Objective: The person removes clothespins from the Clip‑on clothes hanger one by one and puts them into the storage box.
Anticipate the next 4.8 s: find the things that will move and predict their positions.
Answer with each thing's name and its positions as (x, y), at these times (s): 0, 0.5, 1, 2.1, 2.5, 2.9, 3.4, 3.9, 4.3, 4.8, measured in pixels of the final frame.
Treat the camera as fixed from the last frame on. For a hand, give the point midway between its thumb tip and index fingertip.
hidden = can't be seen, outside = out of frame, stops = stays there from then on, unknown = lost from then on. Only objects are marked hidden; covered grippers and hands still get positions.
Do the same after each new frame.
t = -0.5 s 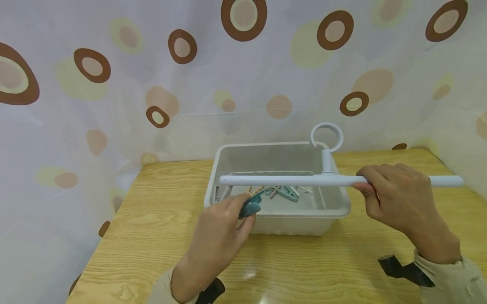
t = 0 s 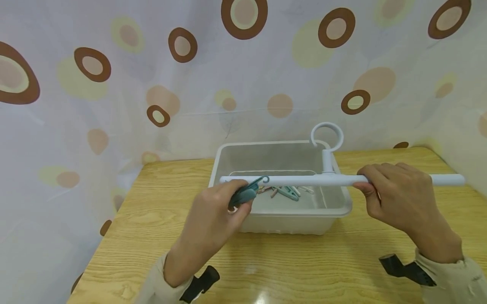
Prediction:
dark teal clothespin: (247, 193) (245, 188) (246, 178) (234, 148) (233, 146) (236, 157) (240, 153) (249, 130) (261, 127) (259, 147)
left hand: (254, 193) (259, 187) (254, 165) (243, 149) (244, 146) (248, 161) (251, 158) (258, 139) (269, 137) (267, 152)

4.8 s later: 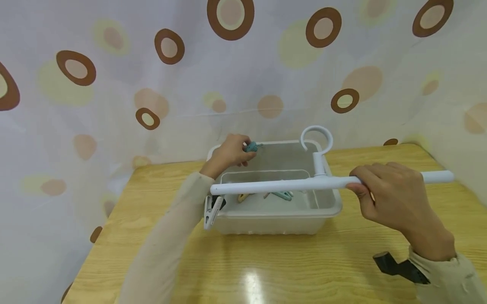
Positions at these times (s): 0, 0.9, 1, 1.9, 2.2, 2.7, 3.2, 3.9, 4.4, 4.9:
dark teal clothespin: (252, 148) (248, 153) (248, 156) (244, 171) (244, 176) (237, 187) stops
left hand: (259, 152) (256, 159) (254, 161) (245, 170) (244, 174) (246, 168) (252, 150) (237, 150) (239, 165) (236, 181)

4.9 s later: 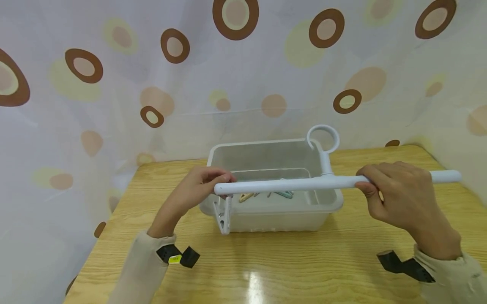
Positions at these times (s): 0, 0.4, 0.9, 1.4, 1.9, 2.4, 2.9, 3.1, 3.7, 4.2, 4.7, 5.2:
white plastic clothes hanger: (327, 181) (327, 181) (326, 181) (325, 181) (318, 186) (317, 185) (320, 182) (319, 183) (315, 190) (317, 193) (318, 195) (325, 194)
light gray clothespin: (223, 216) (223, 216) (227, 219) (220, 214) (210, 215) (209, 214) (202, 220) (194, 217) (192, 193) (209, 165) (226, 152) (238, 142)
left hand: (238, 178) (231, 188) (240, 216) (236, 207) (227, 215) (221, 207) (216, 217) (209, 214) (206, 194) (219, 169) (237, 157) (247, 151)
right hand: (361, 181) (362, 181) (359, 181) (356, 181) (349, 185) (350, 185) (353, 182) (353, 183) (348, 189) (349, 193) (351, 195) (360, 195)

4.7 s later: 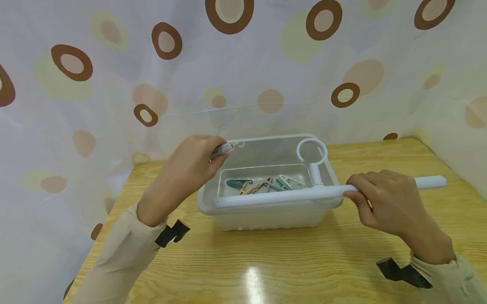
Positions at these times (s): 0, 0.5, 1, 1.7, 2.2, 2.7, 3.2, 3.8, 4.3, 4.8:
white plastic clothes hanger: (318, 191) (325, 190) stops
light gray clothespin: (224, 149) (236, 139) (241, 134) (242, 126) (250, 125) (251, 129) (253, 134) (255, 139) (257, 142) (257, 146)
left hand: (235, 155) (245, 148) (248, 142) (251, 134) (258, 133) (259, 135) (261, 140) (262, 145) (263, 148) (262, 153)
right hand: (352, 191) (360, 191) (361, 191) (361, 192) (362, 191) (362, 191) (363, 191) (363, 191) stops

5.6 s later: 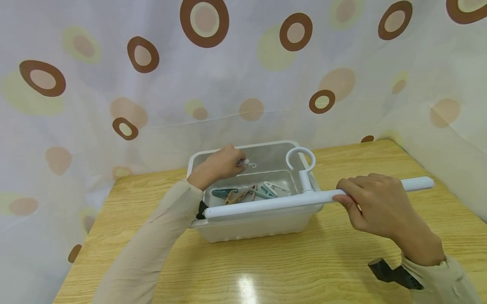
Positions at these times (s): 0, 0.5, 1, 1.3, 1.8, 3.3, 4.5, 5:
white plastic clothes hanger: (308, 197) (307, 198) (309, 198) (309, 199) (309, 198) (304, 204) (291, 232) (294, 244)
light gray clothespin: (243, 162) (243, 167) (246, 168) (246, 169) (244, 174) (237, 188) stops
left hand: (248, 168) (246, 170) (249, 172) (247, 172) (246, 176) (245, 156) (207, 169) (208, 169)

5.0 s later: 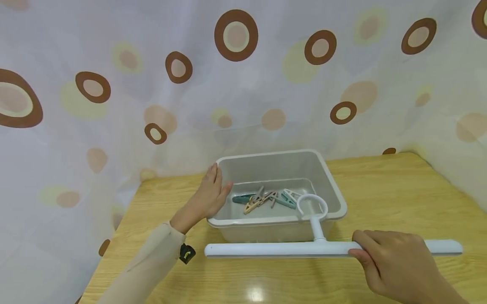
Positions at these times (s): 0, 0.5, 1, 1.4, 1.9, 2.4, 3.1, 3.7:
white plastic clothes hanger: (320, 247) (319, 281) (293, 294) (287, 291) (284, 292) (281, 292) stops
right hand: (361, 251) (357, 279) (325, 288) (314, 285) (308, 286) (305, 288) (301, 285) (298, 287)

